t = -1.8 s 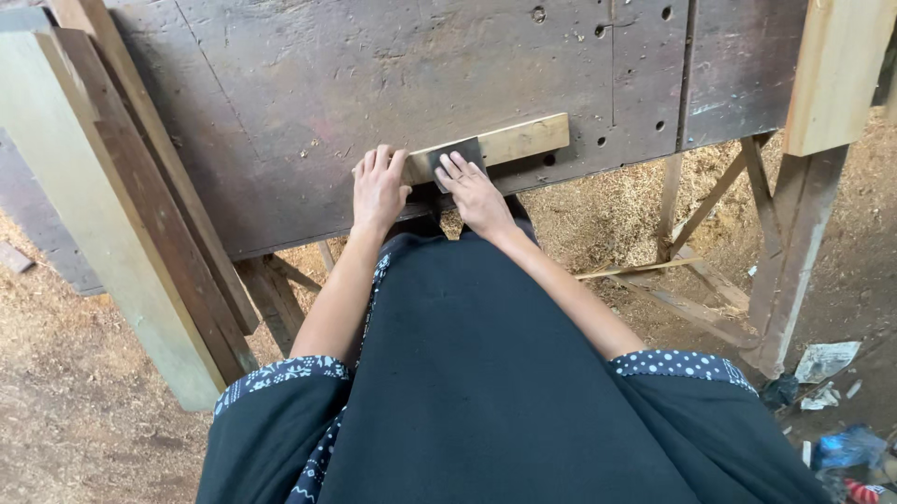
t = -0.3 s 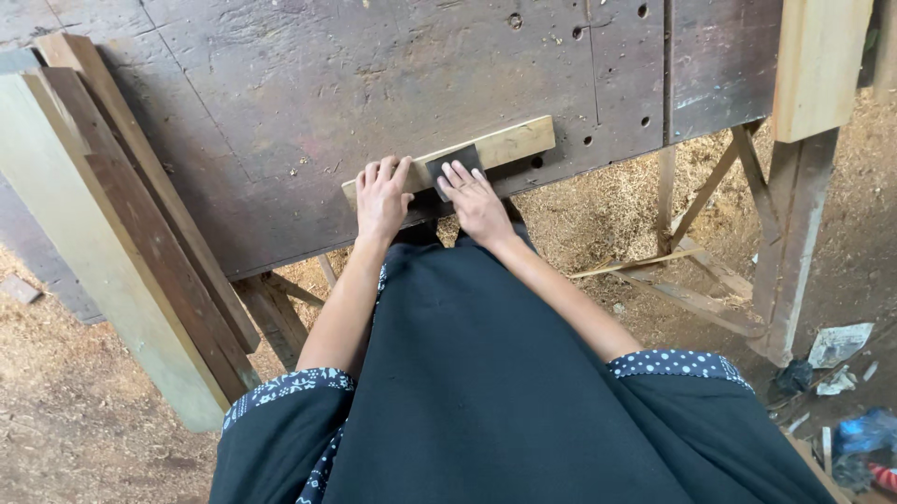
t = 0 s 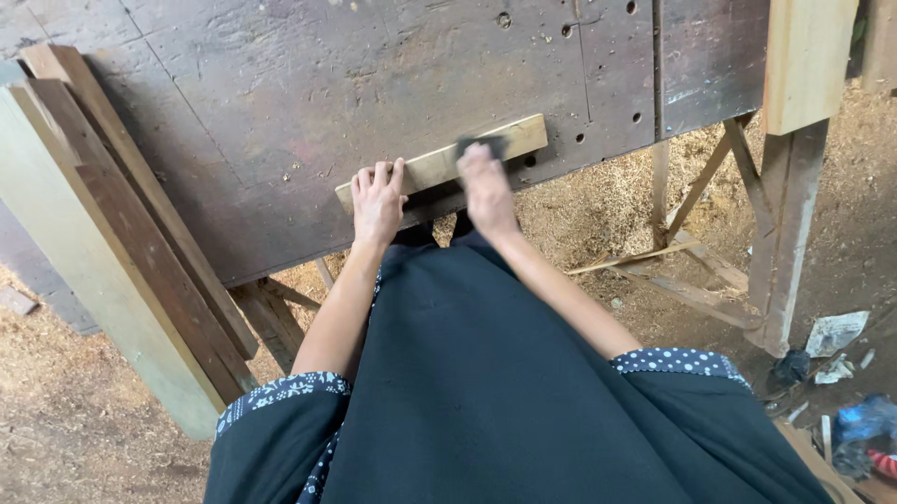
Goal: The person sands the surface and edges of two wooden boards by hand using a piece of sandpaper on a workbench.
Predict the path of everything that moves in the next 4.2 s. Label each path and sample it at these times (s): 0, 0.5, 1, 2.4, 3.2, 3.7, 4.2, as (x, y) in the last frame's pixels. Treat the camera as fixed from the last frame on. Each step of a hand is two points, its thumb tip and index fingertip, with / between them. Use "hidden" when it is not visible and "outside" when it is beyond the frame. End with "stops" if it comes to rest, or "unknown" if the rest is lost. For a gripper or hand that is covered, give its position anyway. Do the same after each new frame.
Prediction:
short pale wooden board: (442, 165) (443, 169) (443, 166) (471, 160) (450, 170) stops
dark sandpaper piece: (481, 151) (491, 153) (517, 142) (468, 158) (516, 131) (465, 158) (491, 140)
left hand: (402, 202)/(398, 161) (404, 205)/(401, 165) (406, 199)/(402, 159) (423, 208)/(412, 167) (414, 200)/(405, 180) stops
right hand: (477, 171)/(470, 149) (486, 174)/(478, 161) (493, 160)/(492, 144) (473, 184)/(461, 178) (504, 150)/(499, 135) (464, 186)/(451, 166) (490, 162)/(478, 148)

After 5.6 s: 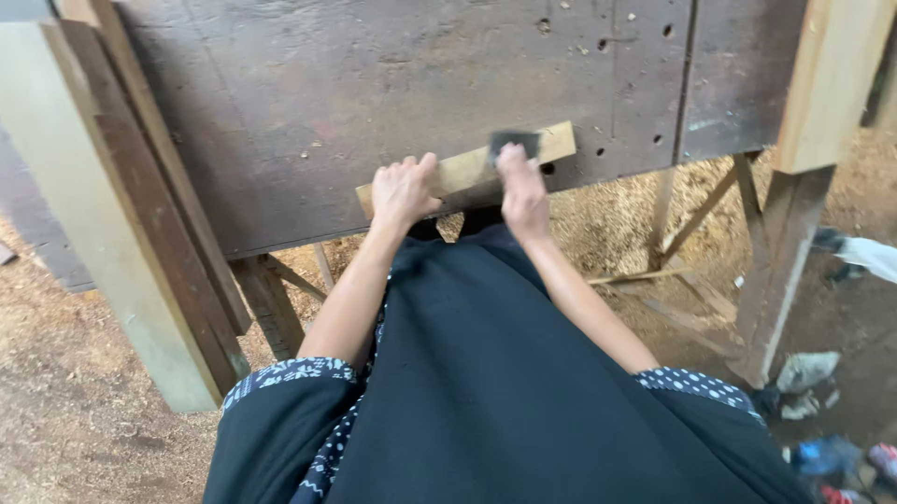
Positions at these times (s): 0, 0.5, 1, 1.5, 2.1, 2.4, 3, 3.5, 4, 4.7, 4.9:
short pale wooden board: (467, 169) (471, 169) (465, 167) (473, 163) (471, 158) (467, 158) (456, 154) (454, 155) (453, 160) (442, 164) (441, 166)
dark sandpaper piece: (514, 147) (546, 134) (495, 160) (478, 159) (468, 154) (473, 148) (512, 143) (475, 166) (529, 142) (514, 149) (518, 156)
left hand: (431, 199)/(425, 170) (434, 193)/(431, 171) (433, 195)/(430, 168) (432, 182)/(436, 162) (434, 180)/(432, 159) (427, 182)/(428, 161) (422, 186)/(423, 133) (417, 184)/(430, 141) (417, 191)/(429, 146) (427, 184)/(440, 146) (427, 189)/(440, 149)
right hand: (514, 173)/(500, 152) (530, 156)/(531, 137) (478, 180)/(475, 165) (465, 179)/(462, 163) (470, 193)/(456, 173) (463, 182)/(456, 148) (501, 164)/(496, 136) (472, 197)/(460, 172) (510, 166)/(510, 140) (499, 173)/(496, 143) (509, 180)/(505, 176)

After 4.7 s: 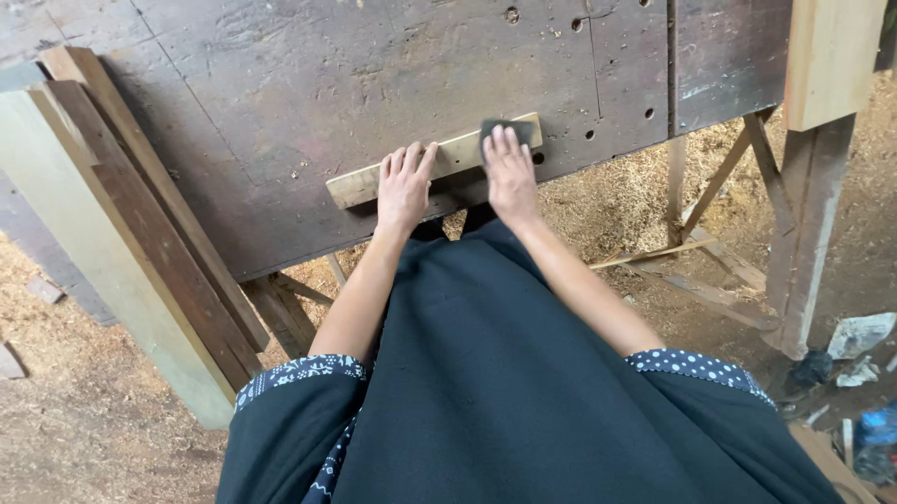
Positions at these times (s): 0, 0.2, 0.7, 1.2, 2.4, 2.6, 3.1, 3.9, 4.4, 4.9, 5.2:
dark sandpaper piece: (506, 139) (512, 144) (518, 145) (499, 151) (510, 140) (540, 123) (484, 145) (524, 128) (508, 142) (508, 136) (511, 134)
left hand: (422, 182)/(431, 143) (423, 187)/(432, 146) (420, 182)/(433, 144) (421, 182)/(433, 143) (424, 181)/(436, 141) (422, 182)/(434, 142) (435, 173)/(451, 136) (437, 174)/(461, 148) stops
right hand: (492, 164)/(487, 135) (505, 171)/(502, 166) (503, 164)/(501, 136) (498, 179)/(484, 156) (497, 163)/(490, 135) (525, 142)/(523, 119) (481, 169)/(466, 144) (509, 152)/(508, 127) (507, 162)/(498, 137) (500, 159)/(497, 132) (502, 155)/(500, 128)

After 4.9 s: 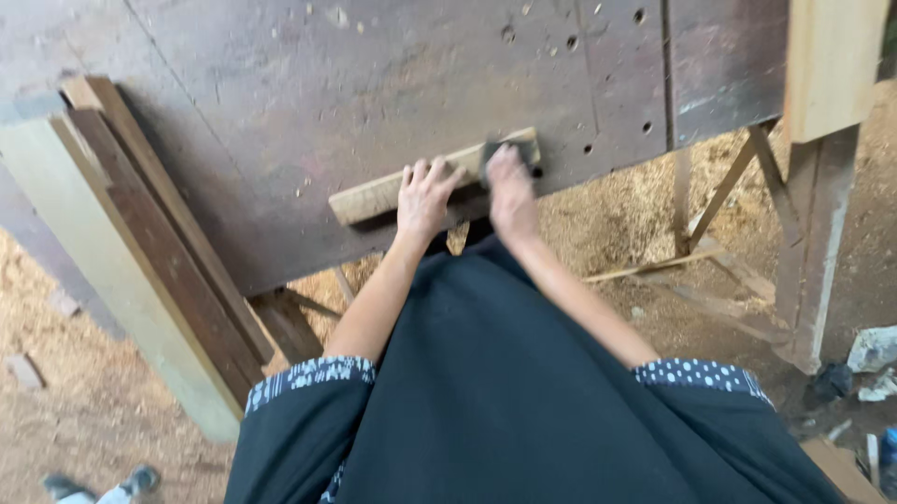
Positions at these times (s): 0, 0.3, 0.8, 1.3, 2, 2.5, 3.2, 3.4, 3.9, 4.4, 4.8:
dark sandpaper piece: (507, 157) (511, 155) (520, 148) (510, 155) (498, 160) (537, 134) (546, 133) (509, 161) (516, 154) (499, 165) (542, 147)
right hand: (500, 180)/(496, 153) (502, 175)/(500, 149) (509, 167)/(507, 155) (496, 173)/(492, 156) (486, 184)/(479, 162) (523, 159)/(520, 134) (528, 147)/(528, 138) (498, 181)/(492, 164) (499, 169)/(497, 156) (494, 187)/(486, 173) (530, 165)/(521, 155)

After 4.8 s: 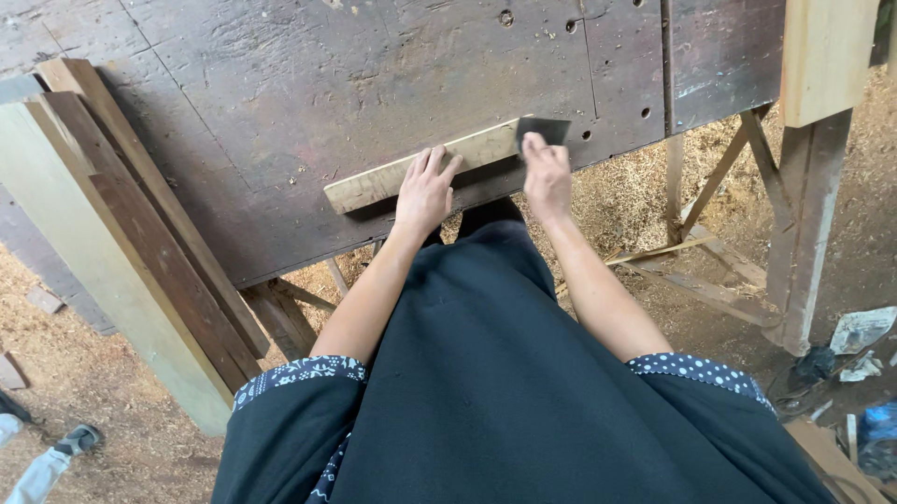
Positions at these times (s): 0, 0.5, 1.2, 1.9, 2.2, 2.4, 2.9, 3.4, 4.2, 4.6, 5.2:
short pale wooden board: (432, 164) (434, 163) (447, 156) (446, 156) (470, 145) (484, 141) (505, 134) stops
dark sandpaper piece: (542, 134) (501, 152) (497, 139) (493, 134) (466, 142) (493, 127) (469, 135) (453, 147) (468, 149) (452, 158) (495, 146)
left hand: (446, 192)/(457, 156) (452, 195)/(460, 155) (398, 189)/(391, 153) (389, 201)/(372, 165) (397, 186)/(392, 153) (408, 194)/(393, 155) (422, 186)/(417, 151) (425, 174)/(418, 147) (428, 177)/(415, 153) (424, 175)/(415, 148) (440, 193)/(432, 152)
right hand: (530, 153)/(521, 143) (488, 174)/(482, 161) (484, 155)/(473, 160) (480, 157)/(469, 146) (457, 169)/(445, 156) (478, 150)/(471, 142) (463, 164)/(452, 147) (446, 175)/(433, 159) (460, 181)/(445, 161) (449, 188)/(435, 174) (476, 166)/(478, 173)

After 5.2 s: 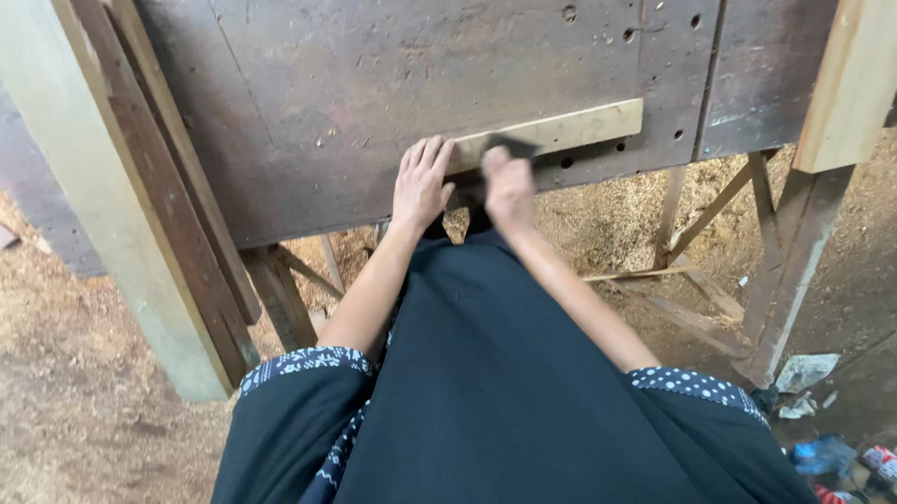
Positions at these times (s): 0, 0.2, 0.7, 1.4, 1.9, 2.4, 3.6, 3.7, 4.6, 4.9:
short pale wooden board: (530, 139) (529, 142) (534, 137) (537, 129) (539, 125) (530, 123) (521, 124) (510, 129) (513, 139) (506, 137)
dark sandpaper piece: (510, 148) (502, 153) (535, 142) (534, 117) (478, 141) (478, 138) (479, 139) (492, 131) (576, 125) (547, 119)
left hand: (447, 187)/(447, 144) (440, 182)/(448, 143) (447, 181)/(449, 145) (443, 165)/(446, 141) (441, 162)/(446, 138) (435, 171)/(446, 136) (438, 162)/(443, 132) (437, 164)/(447, 136) (436, 172)/(453, 141) (433, 171)/(449, 139)
right hand: (489, 165)/(489, 172) (494, 170)/(486, 175) (515, 164)/(514, 158) (515, 141)/(513, 114) (480, 176)/(463, 144) (472, 173)/(459, 142) (471, 175)/(459, 148) (486, 161)/(472, 133) (551, 146)/(553, 118) (536, 145)/(524, 121)

